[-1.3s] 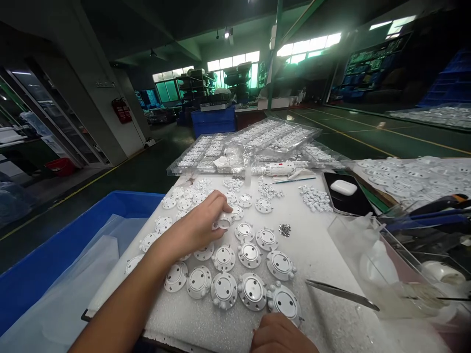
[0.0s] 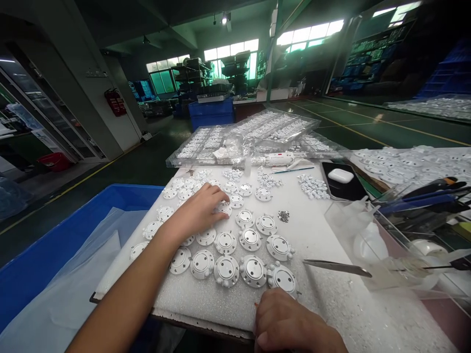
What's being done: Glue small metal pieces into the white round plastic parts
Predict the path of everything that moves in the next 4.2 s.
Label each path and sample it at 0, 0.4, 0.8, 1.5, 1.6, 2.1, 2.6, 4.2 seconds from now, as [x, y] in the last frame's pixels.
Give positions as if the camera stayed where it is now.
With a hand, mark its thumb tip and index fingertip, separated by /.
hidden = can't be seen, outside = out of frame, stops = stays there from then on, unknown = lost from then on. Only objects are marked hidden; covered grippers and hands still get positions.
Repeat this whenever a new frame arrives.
clear glue syringe with orange tip: hidden hidden outside outside [318, 344] [374, 344] [330, 319] hidden
white round plastic part: [245, 219] [241, 215] [200, 189] [172, 285] [211, 317] [241, 313] [239, 316] [210, 299]
left hand: [232, 217]/[232, 205] [238, 224]/[253, 209] [208, 189]/[204, 176] [172, 308]/[186, 265] [219, 346]/[213, 290] [249, 338]/[242, 301] [247, 336]/[239, 303] [231, 323]/[208, 282]

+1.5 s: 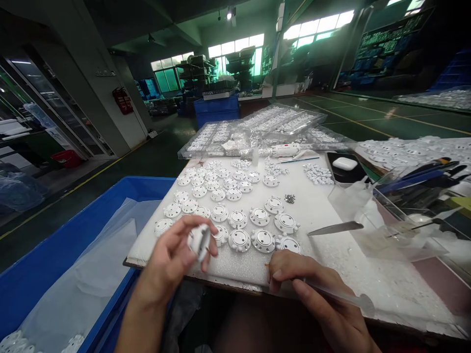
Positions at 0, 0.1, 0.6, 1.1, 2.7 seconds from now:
clear glue syringe with orange tip: [320, 288] [320, 278] [364, 274] [331, 267] hidden
white round plastic part: [199, 242] [229, 274] [254, 274] [253, 277] [230, 259]
left hand: [205, 252]/[210, 227] [239, 290]/[231, 253] [261, 290]/[255, 264] [260, 289]/[252, 265] [248, 272]/[226, 246]
right hand: [298, 281]/[280, 284] [303, 275]/[288, 281] [470, 251]/[378, 295] [391, 241]/[351, 277] unknown

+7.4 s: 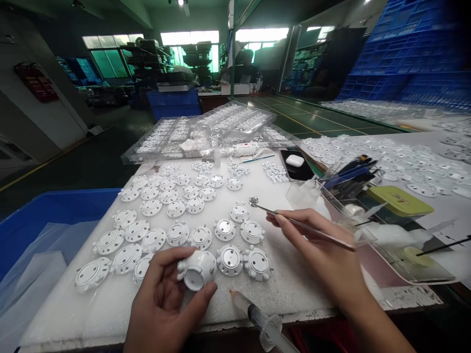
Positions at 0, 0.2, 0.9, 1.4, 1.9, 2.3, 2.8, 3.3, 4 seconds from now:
metal tweezers: [305, 227] [279, 227] [256, 230] [255, 230] [253, 244] [252, 245] [252, 244] [337, 244] [307, 239]
white round plastic part: hidden [199, 252] [205, 260] [204, 260] [206, 264] [207, 266] [208, 265] [196, 208] hidden
tiny metal piece: [252, 203] [223, 234] [212, 252] [211, 252] hidden hidden hidden hidden hidden
right hand: [277, 222]/[273, 220] [264, 223]/[264, 237] [238, 227]/[250, 243] [241, 222]/[253, 238] [216, 251]/[215, 245] [215, 251]/[219, 248] [218, 243]/[215, 238] [316, 222]/[315, 239] [341, 313]/[352, 278]

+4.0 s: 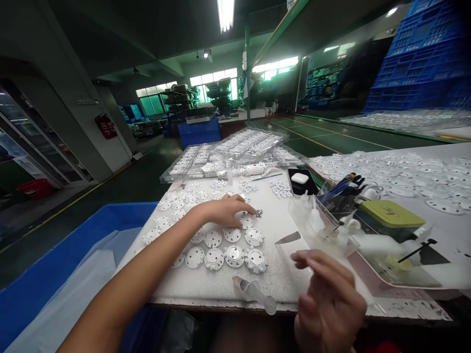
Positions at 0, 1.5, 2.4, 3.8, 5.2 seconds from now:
clear glue syringe with orange tip: [252, 292] hidden [276, 270] [273, 271] [278, 287]
white round plastic part: [246, 222] [212, 284] [214, 287] [214, 289] [174, 274]
left hand: [242, 229]/[255, 215] [217, 297]/[215, 271] [219, 294]/[218, 273] [218, 297]/[218, 274] [178, 286]/[159, 261]

